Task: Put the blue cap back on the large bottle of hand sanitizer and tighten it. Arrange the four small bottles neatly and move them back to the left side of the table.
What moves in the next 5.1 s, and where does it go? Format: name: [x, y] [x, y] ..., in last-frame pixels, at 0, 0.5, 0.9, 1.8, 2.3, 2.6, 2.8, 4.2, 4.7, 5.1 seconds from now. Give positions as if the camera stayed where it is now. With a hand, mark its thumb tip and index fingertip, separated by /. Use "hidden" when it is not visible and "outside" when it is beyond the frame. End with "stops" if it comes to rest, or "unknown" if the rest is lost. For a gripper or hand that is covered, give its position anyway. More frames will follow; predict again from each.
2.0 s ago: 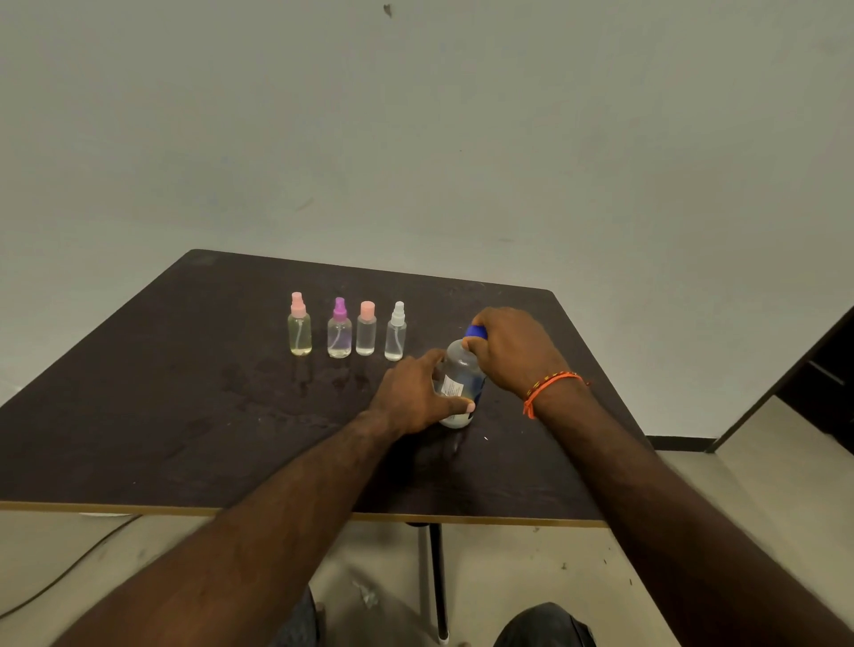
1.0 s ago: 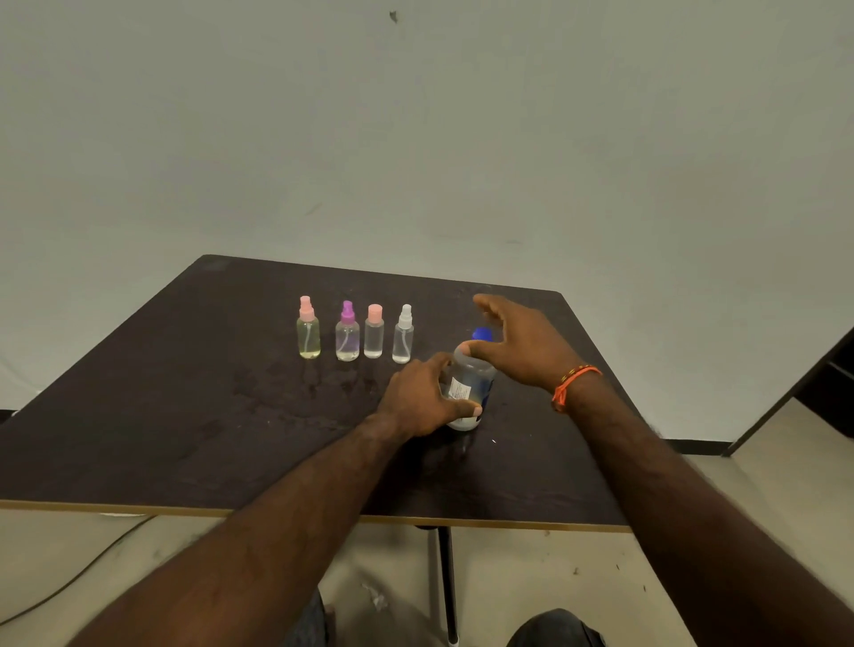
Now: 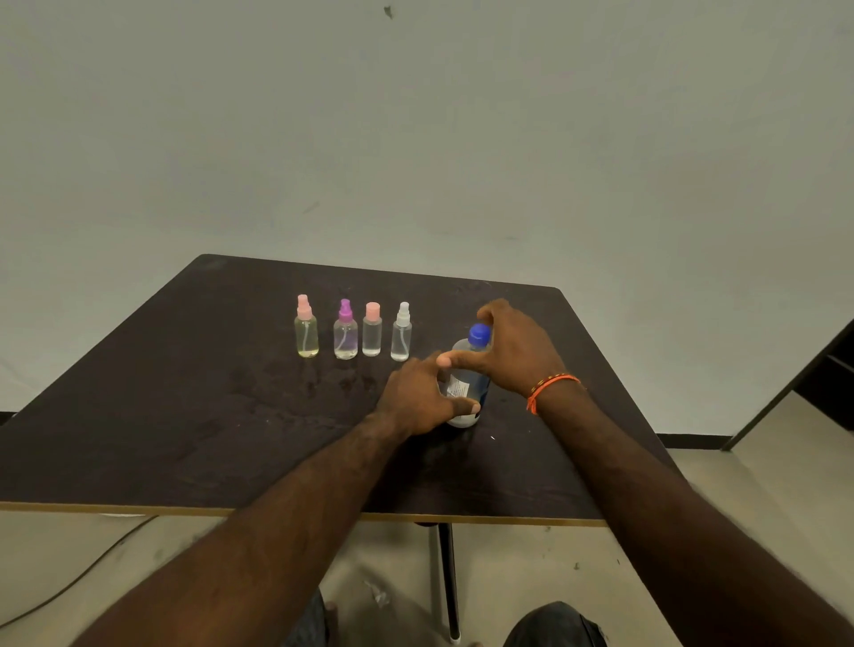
blue bottle cap: [480, 335] [481, 332] [480, 332] [480, 332] [478, 331] [560, 333] stops
large clear sanitizer bottle: [467, 382] [468, 381] [468, 382] [467, 382] [466, 381] [472, 378] [487, 376] [544, 375] stops
left hand: [479, 406]/[457, 364] [480, 406]/[456, 367] [477, 405]/[453, 368] [476, 406]/[452, 367] [479, 407]/[452, 365] [481, 402]/[456, 369] [502, 398]/[472, 365] [332, 338]/[286, 302] [324, 345]/[304, 320] [343, 356]/[325, 330]
right hand: [444, 356]/[477, 318] [460, 337]/[478, 320] [472, 343]/[474, 318] [468, 346]/[473, 311] [469, 338]/[478, 320] [465, 394]/[483, 368] [486, 390]/[501, 366] [408, 357]/[434, 307] [389, 352]/[396, 324] [375, 350]/[382, 327]

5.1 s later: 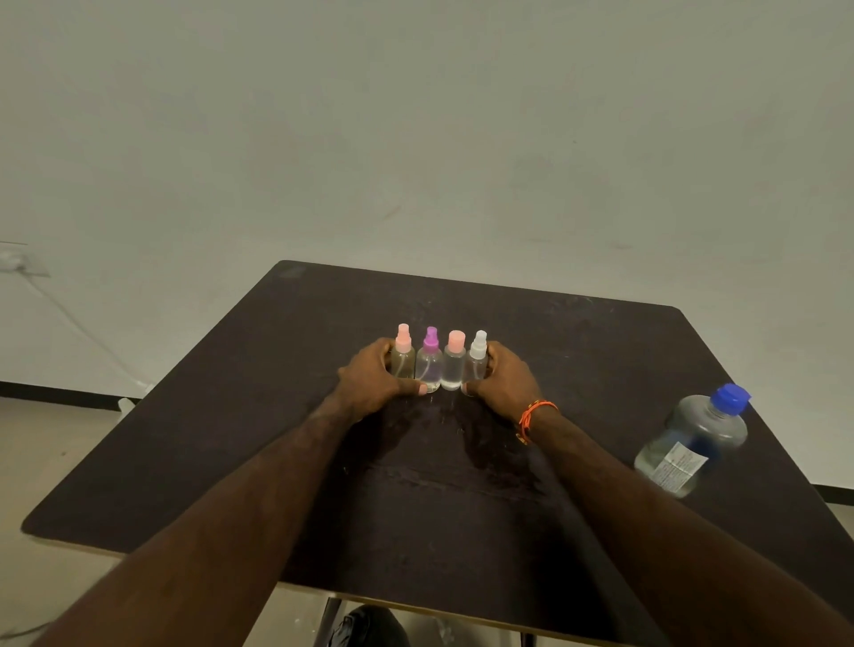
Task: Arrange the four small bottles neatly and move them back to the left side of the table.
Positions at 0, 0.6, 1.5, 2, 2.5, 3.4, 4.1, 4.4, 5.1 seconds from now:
blue bottle cap: [730, 399] [730, 399] [730, 399] [730, 399] [730, 399] [730, 399] [730, 399] [722, 394] [684, 322]
large clear sanitizer bottle: [691, 444] [691, 444] [691, 444] [691, 444] [691, 444] [691, 444] [691, 444] [689, 447] [660, 367]
group of four small bottles: [442, 362] [438, 357] [401, 288] [399, 277] stops
left hand: [429, 393]/[408, 358] [427, 376]/[420, 357] [391, 301]/[391, 289] [388, 291]/[390, 279] [388, 298]/[341, 259] [525, 474]/[479, 378] [688, 505]/[656, 385] [700, 466]/[680, 387] [671, 359]/[655, 310]
right hand: [465, 387]/[472, 359] [451, 375]/[461, 357] [411, 296]/[418, 288] [409, 288]/[415, 278] [437, 313]/[455, 282] [537, 481]/[544, 409] [724, 474]/[796, 401] [705, 498]/[731, 438] [665, 379]/[684, 351]

